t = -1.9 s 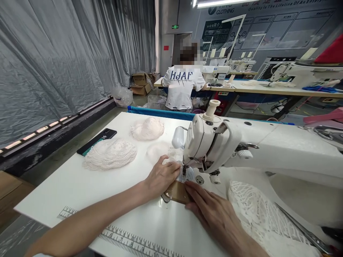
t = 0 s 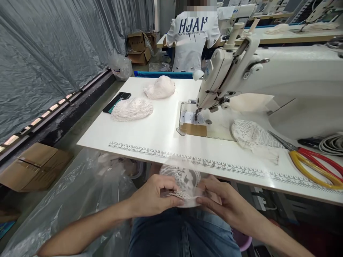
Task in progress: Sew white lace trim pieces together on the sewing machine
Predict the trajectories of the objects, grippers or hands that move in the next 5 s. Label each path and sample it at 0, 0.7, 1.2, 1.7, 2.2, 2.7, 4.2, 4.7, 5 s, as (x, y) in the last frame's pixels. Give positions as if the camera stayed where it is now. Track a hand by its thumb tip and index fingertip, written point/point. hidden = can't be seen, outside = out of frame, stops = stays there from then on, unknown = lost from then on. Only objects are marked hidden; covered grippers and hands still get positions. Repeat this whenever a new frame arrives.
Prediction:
white lace and mesh piece: (181, 181) (192, 202) (191, 199) (192, 198) (188, 200) (187, 197) (188, 198) (186, 196) (189, 195)
left hand: (187, 201)/(183, 202) (193, 200)/(188, 205) (194, 209)/(191, 201) (192, 200)/(191, 199) (191, 198)/(186, 201) (192, 199)/(189, 200) (188, 196)/(183, 194) (184, 198)/(183, 194) (184, 196)/(182, 192)
right hand: (196, 195)/(201, 201) (197, 208)/(200, 215) (198, 204)/(201, 211) (199, 204)/(202, 210) (193, 202)/(192, 204) (191, 199)/(193, 204) (195, 207)/(199, 204) (194, 201)/(196, 207) (197, 203)/(202, 208)

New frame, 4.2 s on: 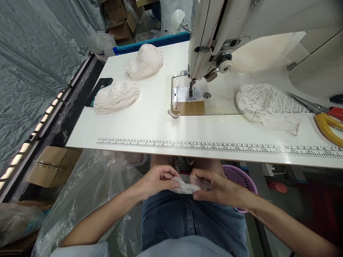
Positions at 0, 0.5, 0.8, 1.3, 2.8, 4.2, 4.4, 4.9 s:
left hand: (184, 184)/(181, 181) (182, 186)/(180, 180) (181, 183)/(180, 178) (189, 188)/(186, 180) (186, 186)/(185, 185) stops
right hand: (192, 195)/(197, 190) (191, 189)/(195, 194) (194, 190)/(201, 193) (189, 182)/(193, 186) (190, 185)/(194, 187) (190, 181)/(191, 185) (190, 179)/(191, 182) (189, 179)/(192, 182)

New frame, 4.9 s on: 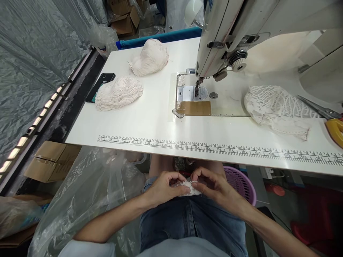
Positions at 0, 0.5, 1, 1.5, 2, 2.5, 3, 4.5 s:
white lace and mesh piece: (189, 188) (189, 188) (186, 186) (187, 186) (192, 195) (193, 200) (260, 135) (215, 121)
left hand: (191, 189)/(190, 188) (188, 185)/(186, 187) (181, 179)/(175, 180) (180, 184)/(172, 183) (190, 197)/(183, 190) (206, 206)/(197, 200) (227, 136)/(216, 132) (185, 116)/(204, 117)
right hand: (193, 181)/(195, 185) (191, 192)/(190, 191) (199, 192)/(201, 193) (200, 197)/(201, 198) (202, 201)/(207, 203) (207, 206)/(213, 205) (285, 132)/(284, 133) (207, 96)/(207, 103)

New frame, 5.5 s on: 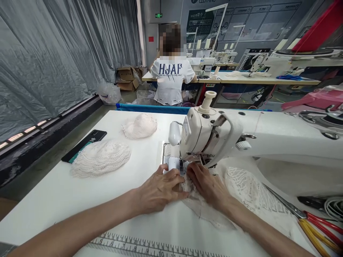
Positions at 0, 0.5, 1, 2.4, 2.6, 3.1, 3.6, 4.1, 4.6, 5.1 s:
white lace and mesh piece: (201, 202) (196, 184) (197, 189) (194, 176) (194, 175) (194, 174) (192, 171) stops
left hand: (171, 191)/(190, 194) (172, 179)/(185, 177) (174, 179)/(184, 178) (176, 180)/(177, 187) (175, 180)/(176, 187) (174, 182)/(184, 182) (174, 174)/(185, 173) (174, 174)/(184, 172) (166, 171)/(179, 168) (164, 180)/(177, 170)

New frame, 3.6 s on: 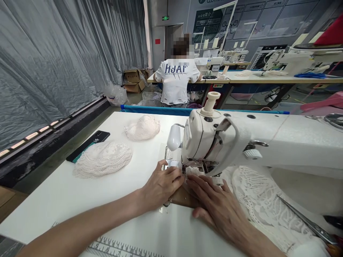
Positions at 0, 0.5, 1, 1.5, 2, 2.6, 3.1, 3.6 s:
white lace and mesh piece: (195, 177) (193, 178) (196, 174) (194, 173) outside outside outside outside
left hand: (175, 180)/(187, 179) (175, 180)/(186, 178) (167, 175)/(181, 174) (164, 185)/(178, 176) unknown
right hand: (190, 212)/(189, 183) (192, 223)/(190, 192) (192, 203)/(188, 186) (200, 194)/(194, 190) unknown

